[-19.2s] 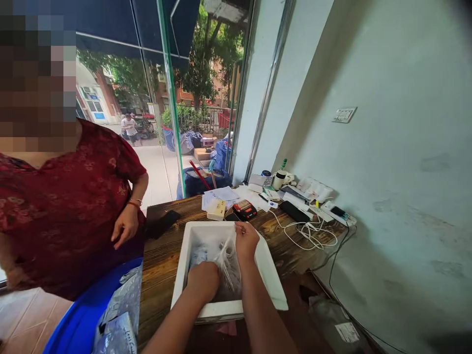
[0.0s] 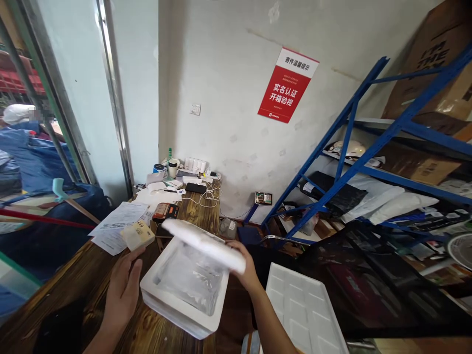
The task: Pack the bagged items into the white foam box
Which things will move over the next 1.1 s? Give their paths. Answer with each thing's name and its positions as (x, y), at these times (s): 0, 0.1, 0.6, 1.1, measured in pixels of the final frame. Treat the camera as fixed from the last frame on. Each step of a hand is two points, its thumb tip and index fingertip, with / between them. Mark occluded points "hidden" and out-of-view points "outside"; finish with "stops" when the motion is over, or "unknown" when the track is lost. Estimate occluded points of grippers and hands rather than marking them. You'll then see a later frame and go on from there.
white foam box: (187, 284) (187, 284) (182, 304) (167, 318)
white foam lid with labels: (204, 246) (189, 270) (187, 273) (160, 303)
left hand: (140, 259)/(143, 249) (134, 267)/(142, 255) (160, 276)/(155, 267) unknown
right hand: (225, 262)/(229, 244) (212, 314)/(216, 264) (207, 317)/(222, 280) (199, 309)/(208, 281)

